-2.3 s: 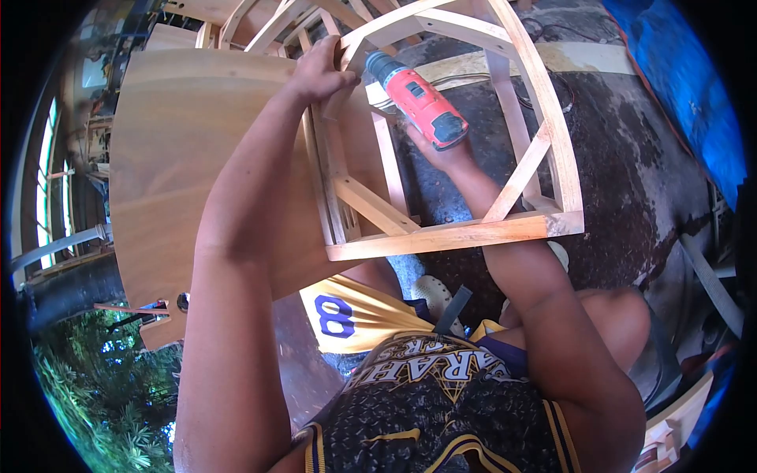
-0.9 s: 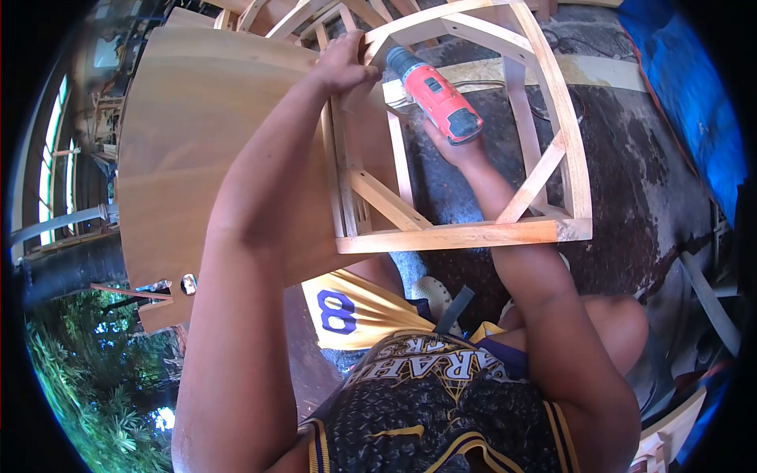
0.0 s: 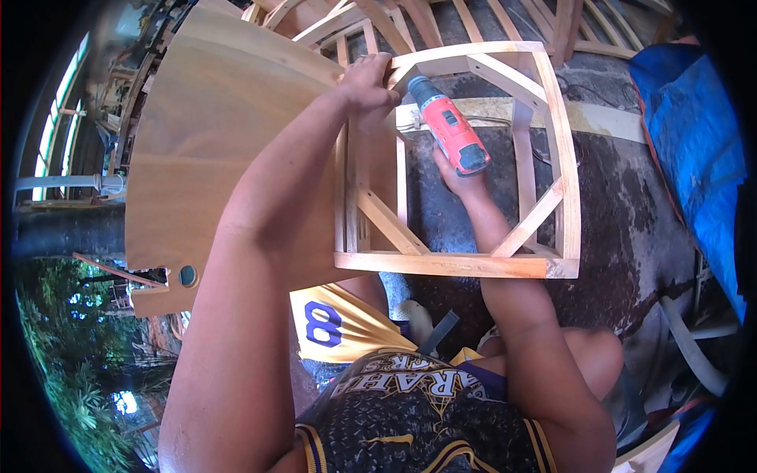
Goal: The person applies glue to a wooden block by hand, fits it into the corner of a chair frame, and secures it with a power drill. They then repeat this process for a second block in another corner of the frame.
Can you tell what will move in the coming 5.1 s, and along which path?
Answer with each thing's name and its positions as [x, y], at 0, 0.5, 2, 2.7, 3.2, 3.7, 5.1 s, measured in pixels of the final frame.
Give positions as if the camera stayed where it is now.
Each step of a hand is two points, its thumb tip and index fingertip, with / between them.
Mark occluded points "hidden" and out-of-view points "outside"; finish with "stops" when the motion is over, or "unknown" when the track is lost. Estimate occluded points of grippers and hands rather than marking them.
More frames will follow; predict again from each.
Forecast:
red cordless drill: [450, 128] [452, 127] [467, 193] [608, 349] hidden hidden outside
right hand: [434, 148]/[440, 131] [436, 143]/[446, 128] [458, 212]/[468, 205] [616, 397]/[624, 384] unknown

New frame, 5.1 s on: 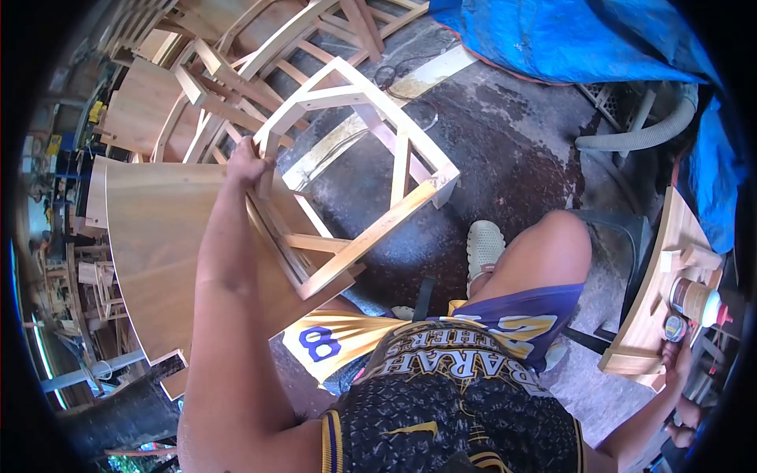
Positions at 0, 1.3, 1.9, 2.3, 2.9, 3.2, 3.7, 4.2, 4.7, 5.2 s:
red cordless drill: [700, 322] [702, 321] [681, 309] [681, 309] [681, 309] [681, 309] [681, 309] [681, 309] hidden hidden
left hand: [271, 161]/[256, 144] [270, 159]/[256, 139] [274, 157]/[261, 133] [334, 237]/[341, 243] unknown
right hand: [691, 330]/[679, 335] [682, 322]/[676, 339] [645, 414]/[641, 425] unknown

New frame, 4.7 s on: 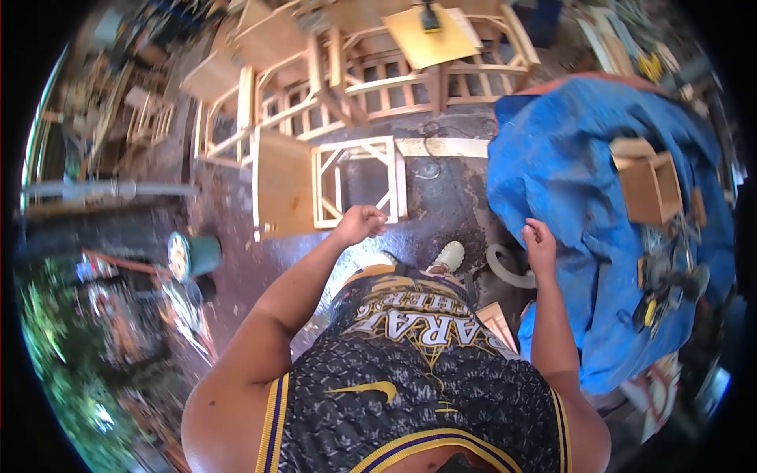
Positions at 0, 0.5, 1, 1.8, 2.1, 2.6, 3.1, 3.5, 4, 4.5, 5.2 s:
gray and yellow impact driver: [428, 15] [428, 15] [437, 4] [427, 186] [431, 193] [407, 186] [383, 183] [381, 188] [380, 187] [372, 188] [370, 186]
left hand: [384, 219]/[384, 222] [347, 211]/[350, 218] [393, 194]/[395, 195] [370, 215]/[375, 217] [368, 216]/[373, 215] [360, 199]/[360, 199] [344, 176]/[348, 176] [340, 170]/[343, 167] [340, 168]/[344, 165] [343, 158]/[349, 156] [342, 156]/[347, 154]
right hand: [526, 230]/[527, 222] [442, 67]/[452, 57] [424, 2]/[431, 1] [426, 191]/[423, 185] [430, 193]/[428, 186] [405, 190]/[402, 185] [378, 194]/[374, 189] [381, 200]/[377, 194] [369, 192]/[366, 185] stops

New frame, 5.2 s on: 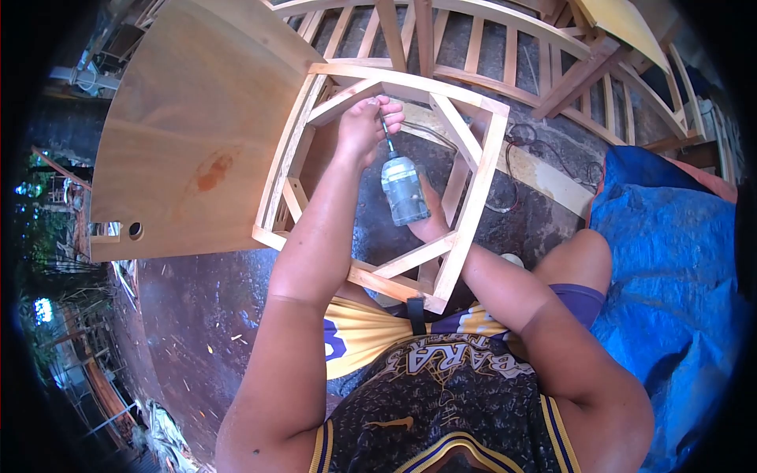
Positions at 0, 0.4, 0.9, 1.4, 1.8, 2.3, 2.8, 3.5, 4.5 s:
gray and yellow impact driver: [405, 192] [405, 192] [403, 189] [396, 189] [394, 190] [395, 189] [391, 173] stops
dark metal screw: [380, 111] [379, 108] [379, 108] [377, 102] [377, 102] [374, 97] [371, 96] [375, 96] hidden
left hand: [373, 101]/[387, 102] [372, 100]/[386, 101] [372, 98]/[386, 98] [353, 112]/[354, 66] stops
right hand: [393, 200]/[398, 181] [391, 200]/[398, 180] [391, 194]/[394, 175] [385, 196]/[393, 178] [386, 193]/[391, 177] [383, 193]/[390, 177] [382, 178]/[388, 162] [385, 180]/[392, 162] [387, 181]/[398, 157]

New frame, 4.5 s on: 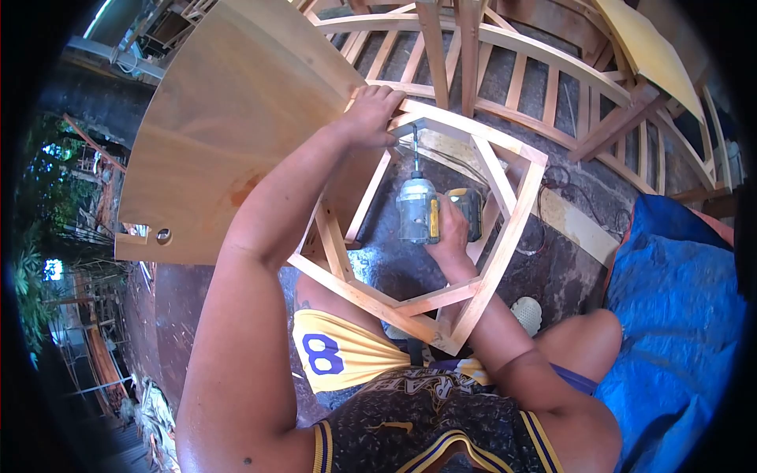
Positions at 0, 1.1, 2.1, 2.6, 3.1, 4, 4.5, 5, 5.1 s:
gray and yellow impact driver: [426, 212] [426, 208] [475, 289] [527, 317] [631, 413] hidden hidden hidden hidden
left hand: [391, 139]/[403, 95] [393, 138]/[403, 94] [406, 148]/[408, 96] [508, 225]/[510, 185] [517, 313]/[487, 300] [599, 427]/[572, 431] unknown
right hand: [419, 218]/[432, 195] [420, 217]/[434, 194] [477, 300]/[470, 289] [548, 318]/[537, 307] [638, 436]/[649, 412] unknown

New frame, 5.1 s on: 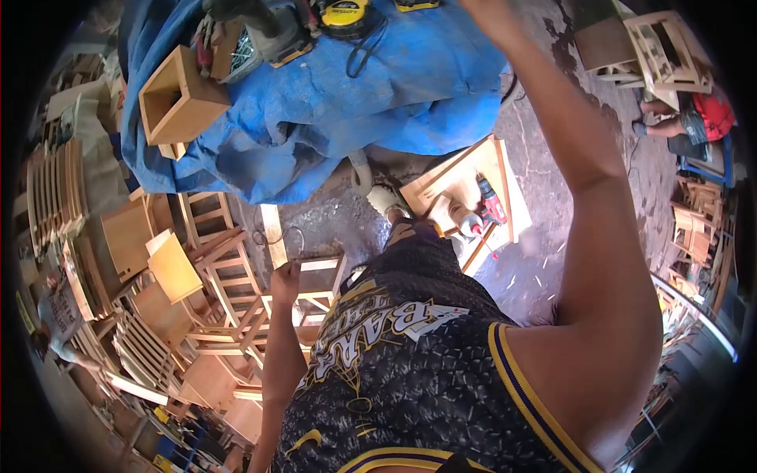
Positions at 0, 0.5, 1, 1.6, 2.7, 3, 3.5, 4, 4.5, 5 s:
red cordless drill: [491, 202] [491, 202] [493, 200] [518, 165] [307, 367] [322, 370] [329, 370] [327, 366] [325, 347] [327, 341]
left hand: [296, 264]/[295, 275] [294, 284]/[294, 278] [316, 257]/[313, 251] [325, 315]/[325, 313] [307, 368]/[307, 359] [324, 371]/[325, 361] [332, 370]/[330, 360] [329, 366]/[329, 356] [324, 342]/[324, 338] [325, 338]/[326, 334]
right hand: outside [485, 172]/[496, 172] [475, 216]/[476, 221] [517, 181]/[528, 176] [321, 332]/[323, 329] [300, 343]/[304, 340] stops

